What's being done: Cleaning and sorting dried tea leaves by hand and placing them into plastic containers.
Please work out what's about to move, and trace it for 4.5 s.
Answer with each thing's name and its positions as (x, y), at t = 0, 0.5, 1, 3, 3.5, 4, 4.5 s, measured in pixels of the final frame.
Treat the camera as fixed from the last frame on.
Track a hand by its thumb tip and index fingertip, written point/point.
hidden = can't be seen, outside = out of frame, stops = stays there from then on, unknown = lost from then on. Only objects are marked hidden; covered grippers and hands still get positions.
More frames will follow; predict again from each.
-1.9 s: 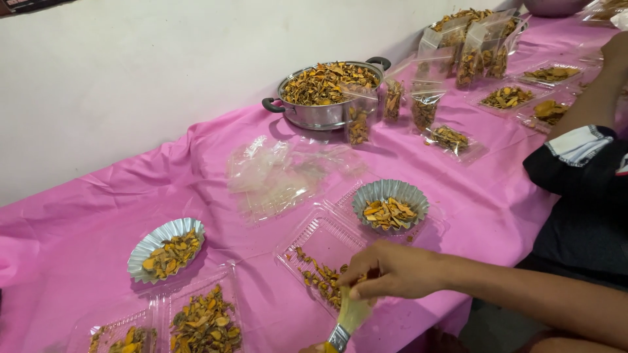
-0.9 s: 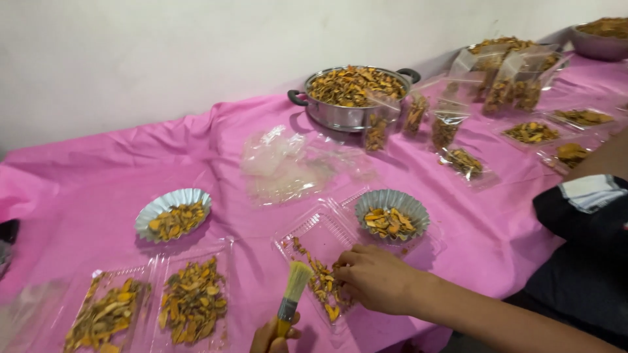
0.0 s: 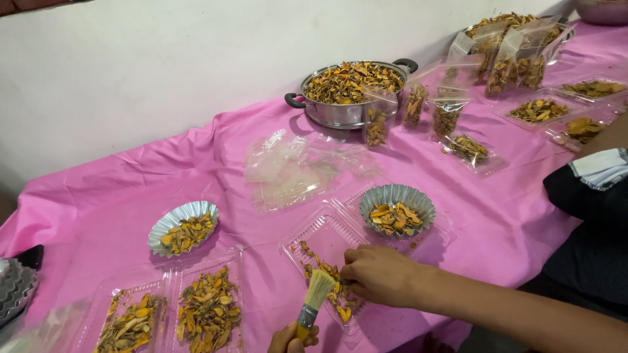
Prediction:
yellow-handled paintbrush: (308, 315) (318, 318) (321, 315) (336, 288) (307, 291) stops
left hand: (295, 331)/(311, 323) (305, 320)/(324, 329) (304, 318)/(328, 326) (320, 317)/(325, 307) (296, 330)/(291, 305) (292, 330)/(288, 308) (289, 331)/(284, 308)
right hand: (353, 288)/(353, 285) (345, 275)/(344, 279) (344, 267)/(333, 272) (358, 252)/(348, 254) (397, 207)/(399, 218) (337, 282)/(351, 279) (339, 302)/(346, 291)

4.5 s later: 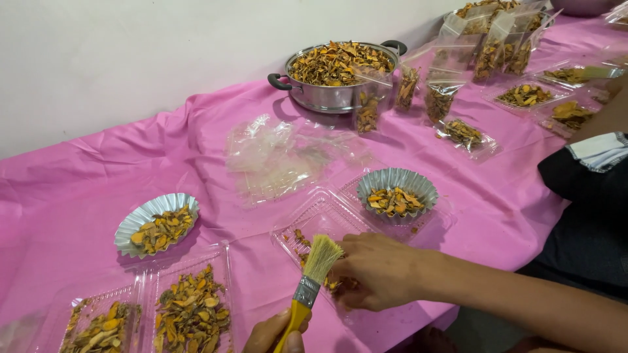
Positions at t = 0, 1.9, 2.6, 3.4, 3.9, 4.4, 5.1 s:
yellow-handled paintbrush: (307, 290) (334, 295) (323, 307) (314, 309) (304, 316) (303, 318) (308, 300)
left hand: (294, 335)/(286, 310) (317, 324)/(321, 322) (301, 341)/(302, 318) (298, 341)/(304, 338) (285, 332)/(305, 345) (280, 333)/(303, 337) (294, 331)/(294, 316)
right hand: (346, 300)/(353, 287) (358, 265)/(346, 267) (359, 258)/(352, 267) (403, 200)/(395, 200) (375, 209)/(385, 217) (353, 267)/(357, 263) (346, 257)/(340, 254)

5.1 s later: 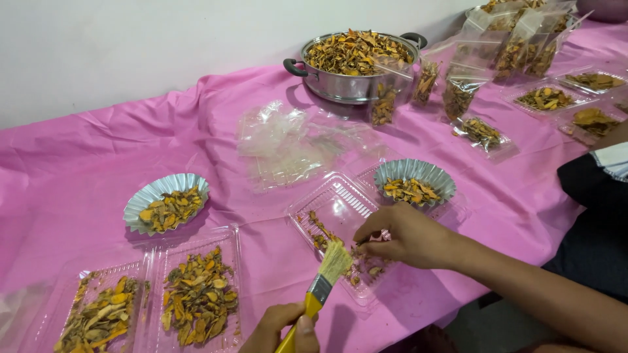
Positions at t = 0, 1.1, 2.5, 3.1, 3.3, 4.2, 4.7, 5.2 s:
yellow-handled paintbrush: (320, 288) (330, 284) (311, 296) (313, 297) (314, 297) (342, 291) (334, 289) (332, 296)
dried leaf piece: (357, 249) (363, 235) hidden hidden hidden hidden hidden hidden
left hand: (305, 318)/(304, 303) (317, 320)/(315, 302) (294, 345)/(288, 318) (295, 342)/(289, 319) (294, 342)/(289, 319) (322, 318)/(326, 305) (316, 323)/(318, 306) (316, 322)/(316, 325)
right hand: (360, 249)/(353, 245) (366, 238)/(360, 245) (382, 214)/(390, 224) (380, 247)/(386, 252) (382, 245)/(383, 251) (372, 258)/(367, 256) (368, 254)/(357, 257) (366, 258)/(357, 256)

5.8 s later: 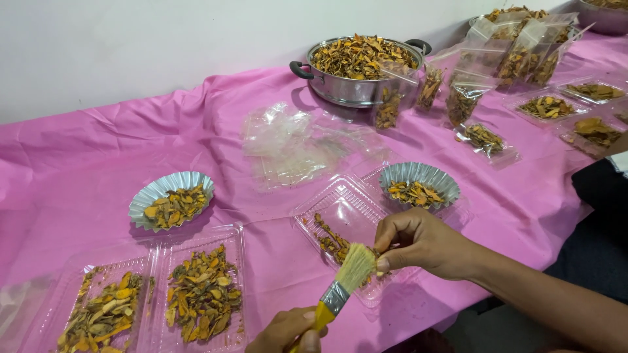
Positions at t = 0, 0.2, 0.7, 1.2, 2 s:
yellow-handled paintbrush: (335, 297) (351, 296) (329, 301) (310, 304) (314, 303)
left hand: (320, 335)/(321, 310) (328, 322)/(332, 309) unknown
right hand: (378, 266)/(378, 258) (389, 235)/(386, 236) (394, 192)/(416, 206) (371, 257)/(368, 255) (368, 254)/(373, 261)

